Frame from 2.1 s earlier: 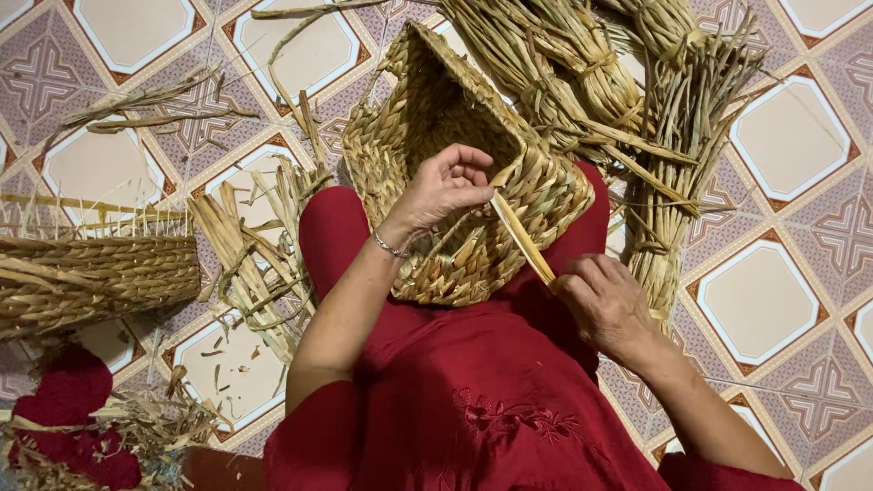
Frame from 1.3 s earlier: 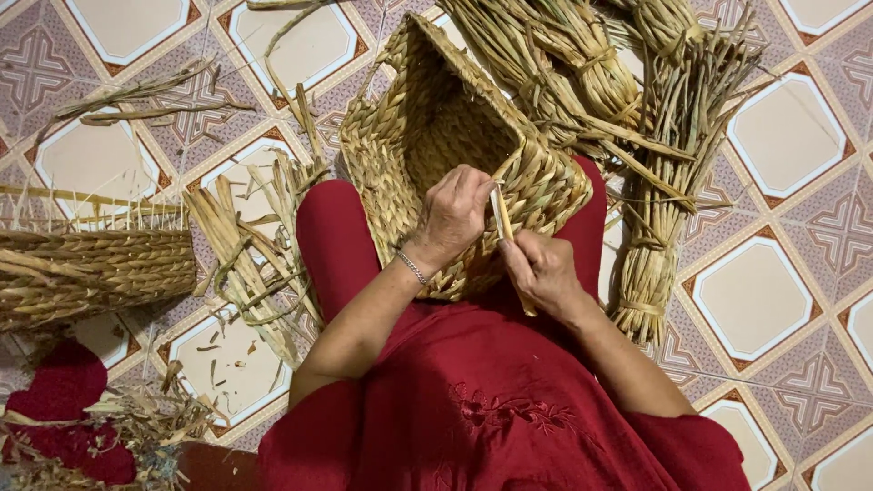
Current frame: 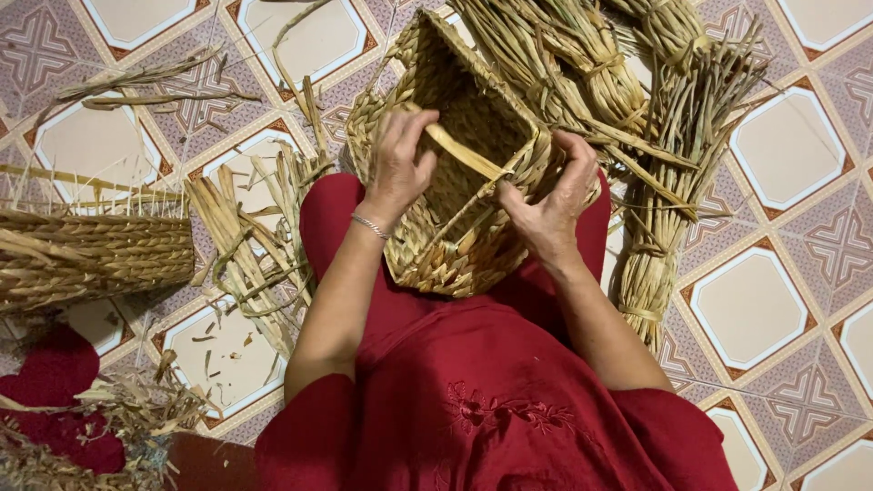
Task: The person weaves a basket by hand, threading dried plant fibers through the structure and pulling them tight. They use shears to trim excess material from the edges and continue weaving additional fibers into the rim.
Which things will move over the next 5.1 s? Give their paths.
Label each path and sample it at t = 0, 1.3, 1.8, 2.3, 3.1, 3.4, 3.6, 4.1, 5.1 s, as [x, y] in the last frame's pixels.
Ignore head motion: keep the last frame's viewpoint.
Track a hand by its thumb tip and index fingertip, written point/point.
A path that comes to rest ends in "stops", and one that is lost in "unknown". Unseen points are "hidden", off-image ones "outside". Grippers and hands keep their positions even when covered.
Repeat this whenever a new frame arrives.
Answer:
short flat fiber strip: [461, 151] [478, 154] [503, 192] [521, 236] [496, 213] [447, 185] [445, 171] [482, 204] [493, 191]
left hand: [433, 152]/[435, 109] [489, 172]/[492, 151] [478, 185]/[486, 152] [492, 190]/[499, 181] [483, 194]/[481, 168] [460, 179]/[468, 170] [471, 181]/[458, 155] [471, 175]/[483, 163] [482, 184]/[491, 179]
right hand: [511, 182]/[562, 134] [495, 183]/[513, 178] [523, 228]/[537, 229] [563, 292]/[562, 293] [487, 253]/[506, 265] [480, 240]/[502, 257] [489, 233]/[494, 233] [494, 224]/[501, 211] [505, 194]/[508, 183]

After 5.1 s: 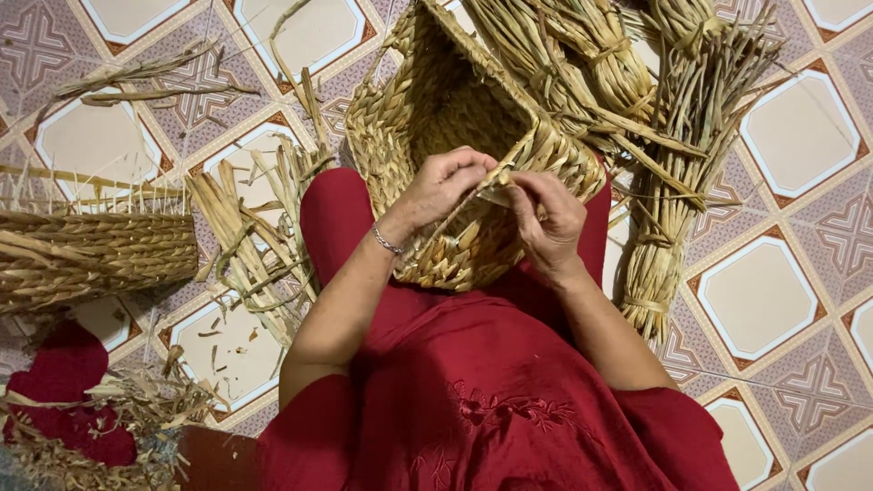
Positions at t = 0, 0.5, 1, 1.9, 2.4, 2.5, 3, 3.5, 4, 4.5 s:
short flat fiber strip: [495, 184] [491, 185] [494, 185] [494, 174] [496, 158] [496, 156] [513, 141] [504, 150] [506, 164] [507, 167]
left hand: [484, 176]/[493, 171] [485, 176]/[497, 166] [490, 182]/[503, 170] [495, 154]/[502, 155] [480, 130]/[498, 125] [500, 153]/[508, 145] [518, 133]/[515, 138] [496, 133]/[500, 123] [502, 148]/[507, 145] [511, 155]/[506, 155]
right hand: [508, 188]/[510, 177] [504, 182]/[515, 182] [515, 172]/[551, 139] [487, 197]/[533, 135] [480, 215]/[565, 122] [473, 209]/[559, 119] [488, 190]/[558, 125] [525, 163]/[553, 133] [526, 163]/[556, 137] [528, 169]/[541, 154]

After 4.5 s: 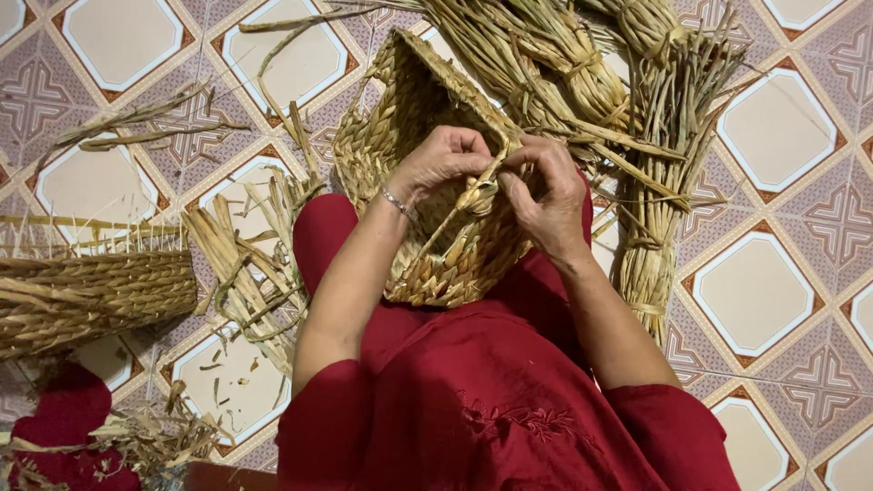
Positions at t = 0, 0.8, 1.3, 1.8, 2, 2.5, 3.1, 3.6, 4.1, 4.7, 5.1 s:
woven square basket: [447, 168] [443, 168] [440, 171] [444, 170] [443, 167] [439, 165] [446, 170] [470, 179] [485, 186] [503, 194] [477, 197]
short flat fiber strip: [486, 175] [489, 169] [498, 158] [497, 161] [497, 158] [495, 159] [496, 155] hidden hidden hidden hidden
black-handled shears: hidden hidden hidden hidden hidden hidden hidden [579, 274] [579, 274] [573, 281] [611, 286]
left hand: [490, 163]/[485, 163] [496, 186]/[483, 175] [490, 171]/[489, 164] [487, 164]/[494, 161] [489, 168]/[494, 159] [478, 169]/[487, 168] [486, 175]/[482, 175] [462, 143]/[460, 151] [458, 132]/[448, 142] [490, 144]/[487, 126] [493, 120]/[487, 112]
right hand: [505, 174]/[515, 159] [512, 161]/[530, 162] [513, 154]/[517, 147] [512, 154]/[514, 143] [509, 149]/[514, 139] [511, 147]/[516, 147] [593, 148]/[586, 147] [614, 297]/[607, 303] [568, 302]/[571, 300] [560, 303]/[567, 298] [590, 298]/[607, 291]

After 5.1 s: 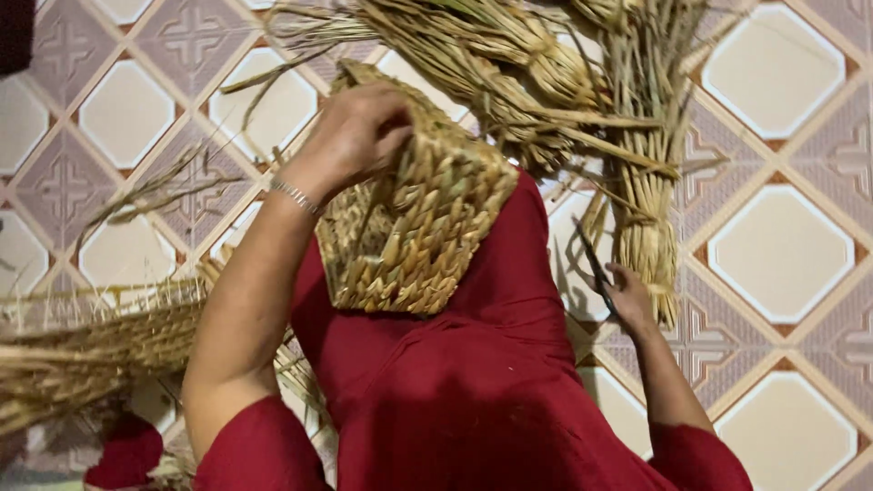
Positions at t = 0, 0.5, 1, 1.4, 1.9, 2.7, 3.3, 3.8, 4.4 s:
woven square basket: [409, 198] [383, 200] [367, 203] [366, 202] [367, 200] [360, 205] [364, 207] [379, 194] [371, 189]
black-handled shears: [597, 266] [481, 194] [442, 173] [441, 174] [419, 180] [403, 188] [425, 193] [539, 198] [574, 303]
left hand: [407, 122]/[401, 115] [400, 173]/[404, 159] [395, 180]/[398, 176] [398, 180]/[397, 160] [400, 180]/[397, 159] [417, 145]/[408, 133] [413, 142]/[403, 137] [364, 221]/[377, 218] [325, 178]/[338, 186]
right hand: [588, 283]/[611, 272] [512, 244]/[526, 172] [509, 209]/[497, 140] [523, 208]/[500, 140] [511, 206]/[486, 148] [502, 214]/[477, 148] [501, 214]/[487, 163] [577, 216]/[582, 190] [570, 304]/[585, 287]

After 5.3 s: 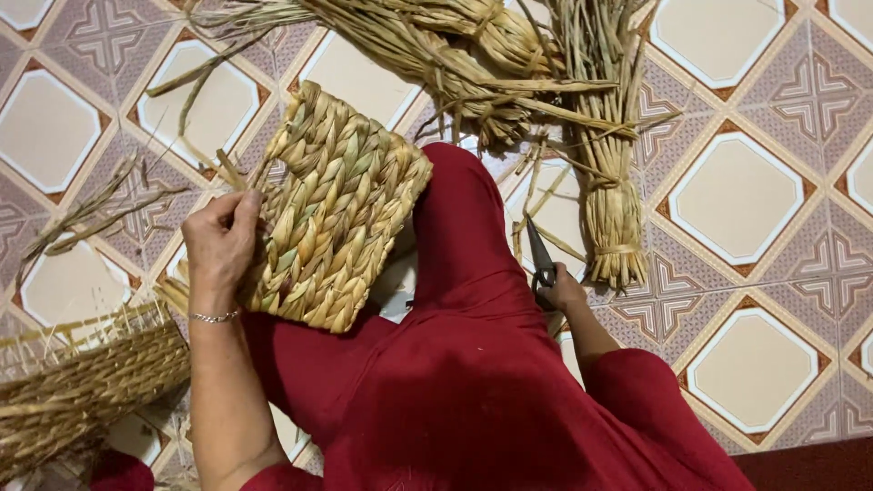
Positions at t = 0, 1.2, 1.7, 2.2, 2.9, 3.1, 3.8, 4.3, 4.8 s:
woven square basket: [334, 207] [357, 215] [351, 216] [332, 197] stops
long dried fiber stalk: [546, 86] [602, 60] [537, 78] [377, 169] [334, 244] [334, 251] [365, 262] [363, 256] [353, 258]
left hand: [254, 195]/[255, 195] [288, 197]/[285, 193] [333, 189]/[328, 179] [394, 181]/[398, 167] [321, 212]/[303, 195] [317, 212]/[307, 209] [328, 206]/[324, 210] [324, 198]/[320, 198] [328, 207]/[328, 200]
right hand: [538, 289]/[556, 263] [599, 57]/[624, 50] [543, 97]/[549, 99] [434, 173]/[431, 159] [334, 196]/[328, 184] [332, 206]/[328, 196] [341, 198]/[353, 197] [359, 188]/[359, 190] [349, 203]/[342, 190]

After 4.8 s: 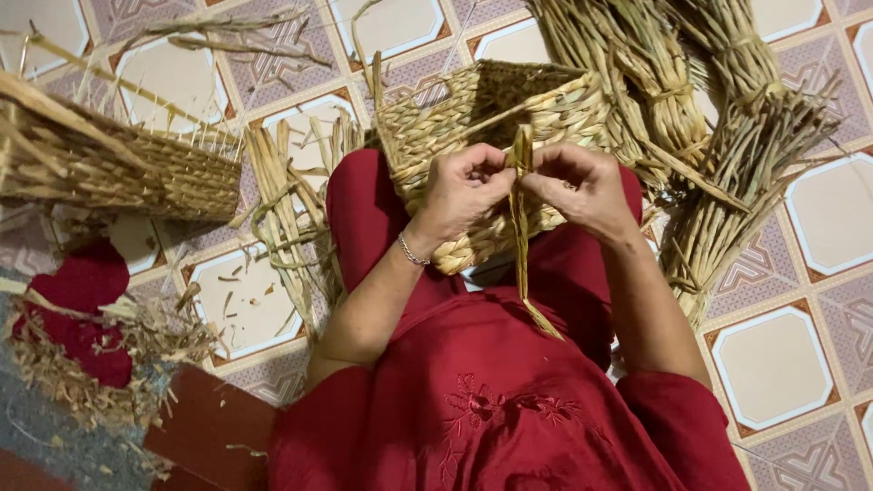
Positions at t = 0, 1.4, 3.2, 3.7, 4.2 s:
long dried fiber stalk: [521, 229] [486, 154] [645, 75] [582, 74] [507, 72]
left hand: [512, 173]/[513, 167] [261, 144]/[272, 148] [652, 3]/[648, 25] unknown
right hand: [531, 181]/[531, 168] [718, 127]/[687, 141] [584, 322]/[581, 330] [575, 327]/[581, 330] [568, 328]/[581, 328]

